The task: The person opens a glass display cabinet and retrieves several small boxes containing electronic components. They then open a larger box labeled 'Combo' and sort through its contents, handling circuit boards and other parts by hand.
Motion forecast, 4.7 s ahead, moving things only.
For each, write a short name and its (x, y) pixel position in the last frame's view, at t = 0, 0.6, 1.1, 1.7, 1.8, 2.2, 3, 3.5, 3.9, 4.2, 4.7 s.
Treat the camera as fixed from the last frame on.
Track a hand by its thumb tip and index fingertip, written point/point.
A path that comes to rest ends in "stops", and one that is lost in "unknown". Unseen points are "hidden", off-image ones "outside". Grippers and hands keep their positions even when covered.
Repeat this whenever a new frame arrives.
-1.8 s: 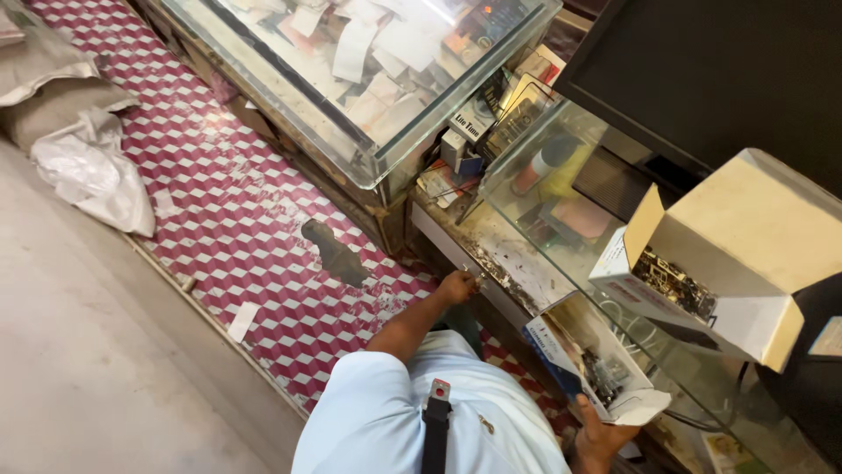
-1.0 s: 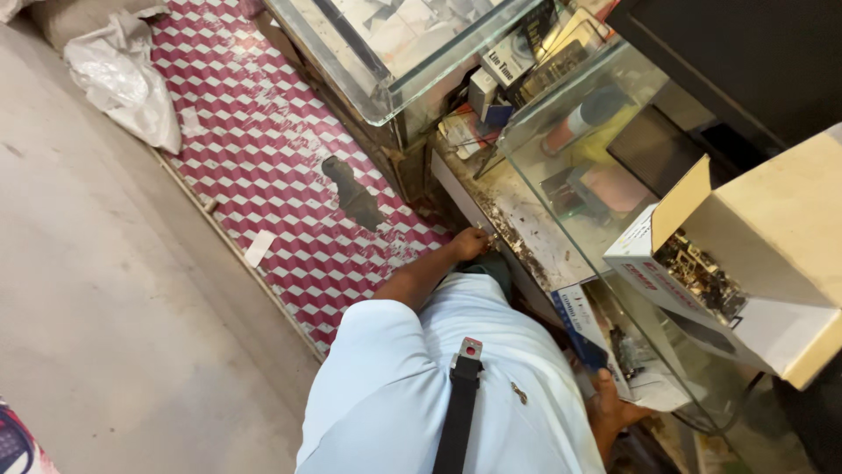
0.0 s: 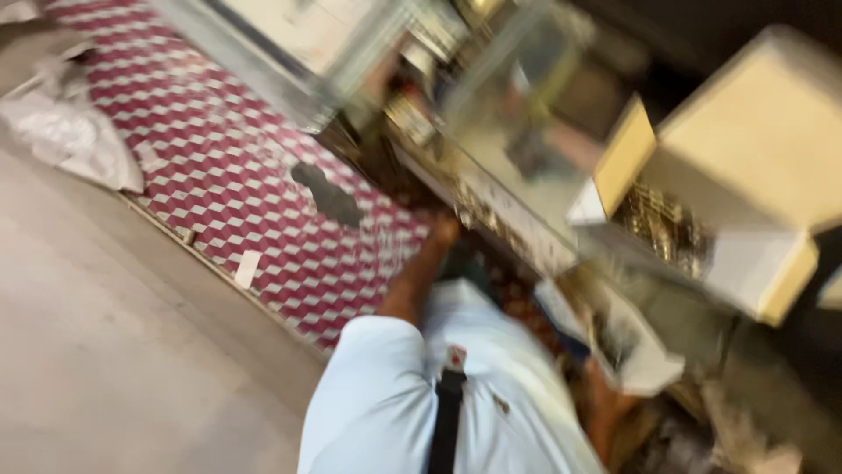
small white and blue cardboard parts box: (608, 332) (595, 316) (607, 323) (596, 321) (593, 330) (590, 305) (605, 311) (611, 323) (609, 322) (611, 323) (607, 317)
key with red tag: (475, 231) (470, 224) (472, 229) (476, 218) (477, 216) (472, 205) (484, 227) (480, 235) hidden hidden hidden
left hand: (456, 199)/(464, 208) (458, 206)/(463, 209) (458, 204)/(462, 212) (471, 211)/(471, 221) (474, 211)/(474, 226) (464, 203)/(468, 210) (480, 211)/(486, 219) (476, 214)/(481, 222) (429, 256)/(430, 260) (428, 253)/(424, 259) (452, 256)/(460, 257)
right hand: (585, 351)/(642, 340) (590, 353)/(636, 320) (602, 351)/(656, 330) (585, 348)/(649, 340) (582, 364)/(642, 357) (578, 348)/(642, 335) (585, 355)/(652, 350) (585, 362)/(654, 362) (587, 363)/(647, 356) (587, 363)/(648, 356) (585, 358)/(642, 352)

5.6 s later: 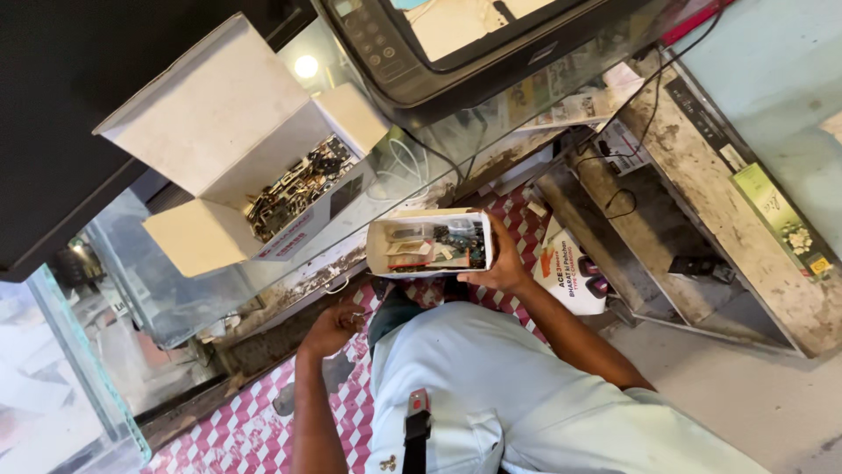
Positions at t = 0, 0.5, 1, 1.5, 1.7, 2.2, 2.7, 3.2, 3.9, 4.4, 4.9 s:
small white and blue cardboard parts box: (430, 244) (436, 232) (449, 241) (452, 241) (448, 239) (442, 242) (434, 244) (438, 247) (451, 244) (475, 239) (471, 231)
left hand: (356, 330)/(365, 313) (356, 314)/(355, 301) (333, 264)/(331, 262) (342, 254)/(336, 246) (374, 277)/(372, 273) (380, 266)/(376, 260) (384, 253)/(394, 237) (376, 264)/(389, 243) (389, 265)/(401, 222) (445, 286)/(420, 209) (441, 276)/(401, 217)
right hand: (462, 278)/(476, 211) (459, 267)/(470, 213) (471, 272)/(486, 216) (473, 274)/(493, 219) (468, 275)/(493, 217) (463, 278)/(482, 220) (457, 280)/(474, 217) (475, 285)/(488, 213) (488, 283)/(496, 212) (509, 279)/(520, 198) (566, 243)/(580, 191)

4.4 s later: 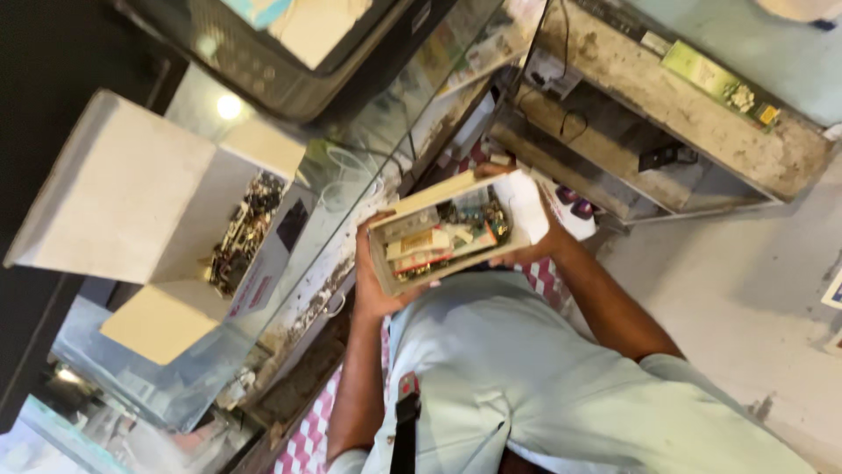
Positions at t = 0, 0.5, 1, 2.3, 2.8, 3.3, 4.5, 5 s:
small white and blue cardboard parts box: (450, 230) (445, 222) (406, 229) (420, 234) (419, 235) (411, 237) (417, 234) (429, 229)
left hand: (435, 287)/(386, 216) (428, 276)/(369, 230) (417, 268)/(350, 241) (423, 276)/(361, 227) (408, 268)/(364, 232) (413, 288)/(354, 236) (421, 286)/(359, 246) (430, 274)/(374, 233)
right hand: (496, 260)/(483, 175) (541, 209)/(540, 152) (427, 255)/(394, 216) (443, 241)/(439, 226) (440, 226)/(412, 212) (447, 207)/(440, 200) (448, 248)/(429, 227) (464, 237)/(453, 213)

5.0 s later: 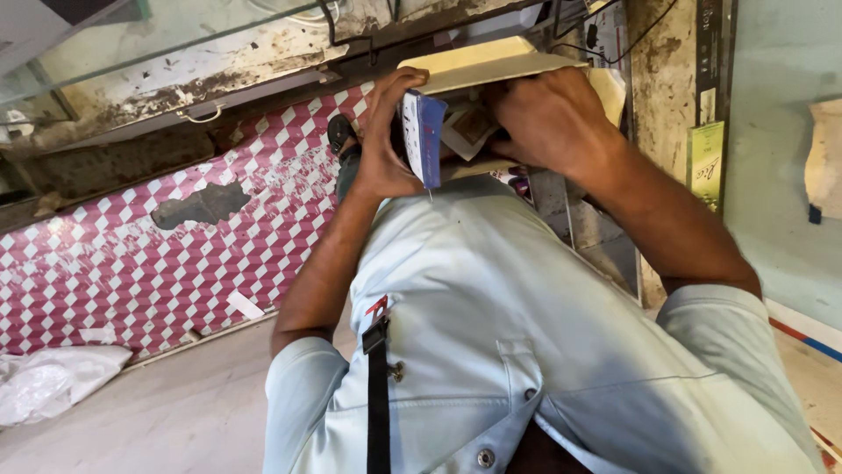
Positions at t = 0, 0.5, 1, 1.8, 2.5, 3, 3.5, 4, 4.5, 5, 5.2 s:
small white and blue cardboard parts box: (487, 116) (487, 115) (484, 112) (479, 122) (472, 122) (486, 121) (481, 117) (484, 125) (477, 130) (477, 133) (484, 132)
small clear plastic packet: hidden hidden hidden hidden (495, 134) (495, 128) (496, 122) (496, 118) (549, 140) (550, 155) (516, 154)
left hand: (453, 168)/(420, 80) (457, 174)/(423, 82) (442, 168)/(413, 77) (432, 174)/(400, 80) (442, 184)/(403, 87) (448, 179)/(421, 94) (438, 178)/(408, 88) (439, 189)/(401, 94) (441, 191)/(386, 93) (416, 162)/(391, 103) (437, 191)/(399, 101)
right hand: (506, 148)/(513, 113) (497, 147)/(501, 98) (499, 132)/(502, 99) (562, 144)/(560, 105) (504, 162)/(487, 116) (519, 155)/(528, 109) (517, 132)/(529, 118) (510, 136)/(518, 112) (590, 146)/(571, 116) (583, 155)/(570, 126) (561, 158)/(547, 129)

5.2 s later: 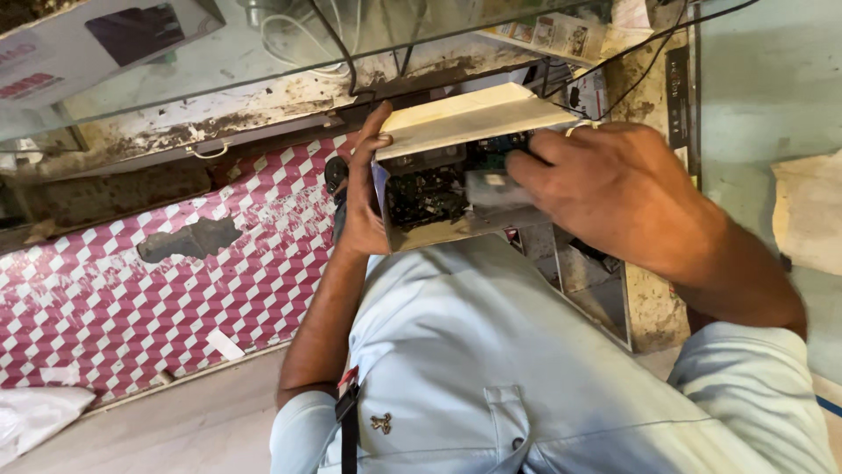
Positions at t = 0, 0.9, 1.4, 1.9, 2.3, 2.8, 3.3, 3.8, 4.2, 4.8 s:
small white and blue cardboard parts box: (468, 169) (479, 173) (472, 169) (441, 178) (442, 179) (447, 161) (449, 161) (448, 168) (451, 168) (457, 169)
small clear plastic packet: (497, 190) (489, 195) (474, 203) (448, 196) hidden hidden hidden hidden hidden hidden
left hand: (425, 223)/(390, 139) (440, 228)/(397, 148) (438, 224)/(396, 150) (421, 229)/(375, 149) (420, 229)/(384, 150) (417, 207)/(387, 126) (423, 213)/(380, 129) (412, 223)/(367, 132) (418, 223)/(377, 132) (418, 225)/(383, 134)
right hand: (538, 194)/(525, 168) (507, 208)/(496, 163) (530, 182)/(493, 162) (498, 179)/(477, 136) (480, 164)/(465, 140) (486, 162)/(459, 121) (479, 160)/(482, 157) (507, 190)/(508, 175) (486, 202)/(473, 179) (486, 183)/(462, 165)

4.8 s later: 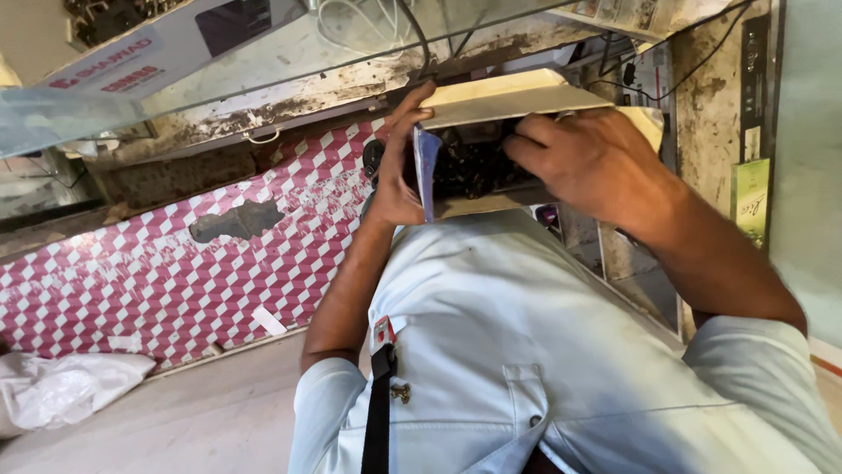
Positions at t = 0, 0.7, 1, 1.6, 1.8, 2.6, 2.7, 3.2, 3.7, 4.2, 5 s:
left hand: (464, 204)/(433, 110) (460, 203)/(420, 116) (456, 213)/(408, 113) (460, 214)/(432, 124) (459, 214)/(428, 123) (460, 210)/(424, 122) (461, 210)/(427, 122) (460, 208)/(428, 122) (455, 209)/(420, 122) (467, 207)/(430, 121) (452, 207)/(418, 136)
right hand: (537, 161)/(512, 143) (542, 170)/(522, 138) (595, 128)/(598, 109) (502, 184)/(506, 179) (500, 192)/(519, 176) (505, 180)/(509, 161) (509, 179)/(511, 159) (506, 184)/(479, 169) (540, 204)/(525, 183) (503, 221)/(480, 180) (521, 228)/(507, 192)

